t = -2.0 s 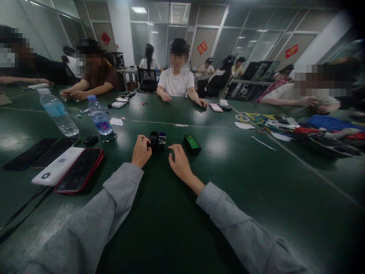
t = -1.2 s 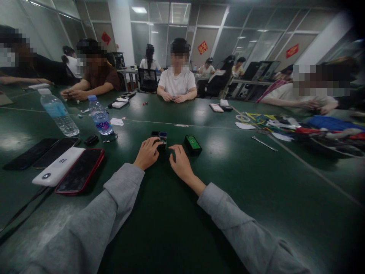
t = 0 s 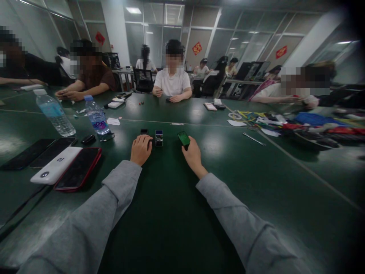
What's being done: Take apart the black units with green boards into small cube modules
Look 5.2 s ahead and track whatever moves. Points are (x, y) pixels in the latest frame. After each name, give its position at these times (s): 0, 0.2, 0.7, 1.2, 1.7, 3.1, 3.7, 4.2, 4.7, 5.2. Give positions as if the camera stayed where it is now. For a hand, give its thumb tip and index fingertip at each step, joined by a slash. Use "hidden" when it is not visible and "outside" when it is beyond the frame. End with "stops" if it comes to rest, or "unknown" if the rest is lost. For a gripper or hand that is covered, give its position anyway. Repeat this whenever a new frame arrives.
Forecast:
black plastic casing: (184, 141) (175, 142) (179, 141) (175, 137) (175, 138) (189, 137) stops
green circuit board module with screen: (184, 139) (176, 143) hidden hidden hidden (175, 139) (175, 139) (175, 139) (176, 138) (184, 169)
left hand: (151, 143)/(153, 139) (153, 145)/(156, 142) (157, 144)/(159, 142) (158, 139)/(160, 138) (158, 140)/(161, 139) (151, 137)/(154, 136) (149, 137)/(152, 135) (148, 136)/(152, 134) (147, 136)/(151, 134) (145, 136)/(149, 135)
right hand: (184, 147)/(188, 137) (179, 150)/(178, 138) (179, 146)/(183, 139) (172, 146)/(173, 135) (175, 145)/(175, 135) (189, 144)/(191, 135) (189, 144)/(191, 134) (184, 138)/(185, 131) (176, 146)/(176, 137) (195, 179)/(189, 166)

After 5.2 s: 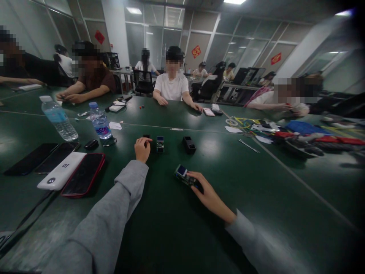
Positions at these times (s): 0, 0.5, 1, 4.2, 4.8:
black plastic casing: (189, 145) (189, 145) (189, 145) (265, 187) (160, 164)
green circuit board module with screen: (185, 176) (234, 187) (309, 206) hidden hidden

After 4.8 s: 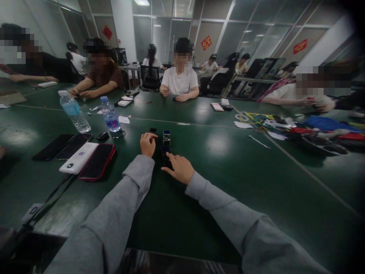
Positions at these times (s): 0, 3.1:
black plastic casing: (153, 133) (162, 140)
right hand: (163, 167)/(167, 154) (254, 173)/(253, 158)

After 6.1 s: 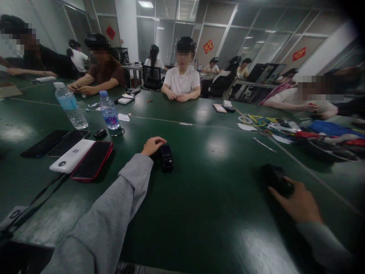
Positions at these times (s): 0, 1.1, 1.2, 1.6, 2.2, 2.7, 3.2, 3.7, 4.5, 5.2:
black plastic casing: (277, 180) (172, 140) (173, 140) (172, 140) (173, 139) (179, 139) stops
black plastic casing: (167, 158) (167, 158) (167, 158) (167, 158) (164, 145) (162, 144) (163, 144) stops
left hand: (163, 143)/(166, 142) (165, 141)/(166, 135) (165, 140)/(167, 136) (165, 151)/(170, 144) (162, 137)/(162, 136) (166, 140)/(162, 134) (165, 140)/(161, 133) (162, 136)/(156, 128) (162, 139)/(161, 130) (163, 139)/(161, 130)
right hand: (260, 181)/(270, 170) (176, 148)/(176, 143) (176, 148)/(176, 144) (176, 150)/(175, 145) (176, 149)/(177, 145) (179, 146)/(180, 144) stops

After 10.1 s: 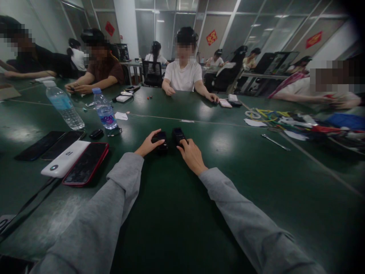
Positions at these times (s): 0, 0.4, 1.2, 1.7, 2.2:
black plastic casing: (179, 137) (182, 137) (195, 138) (200, 136) (183, 135)
black plastic casing: (161, 142) (162, 142) (166, 137) (165, 126) (152, 132)
left hand: (164, 141)/(161, 130) (161, 136)/(161, 130) (174, 146)/(167, 132) (174, 138)/(164, 122) (158, 140)/(152, 126)
right hand: (179, 147)/(180, 143) (180, 146)/(183, 143) (192, 146)/(195, 141) (200, 143)/(208, 135) (183, 143)/(189, 135)

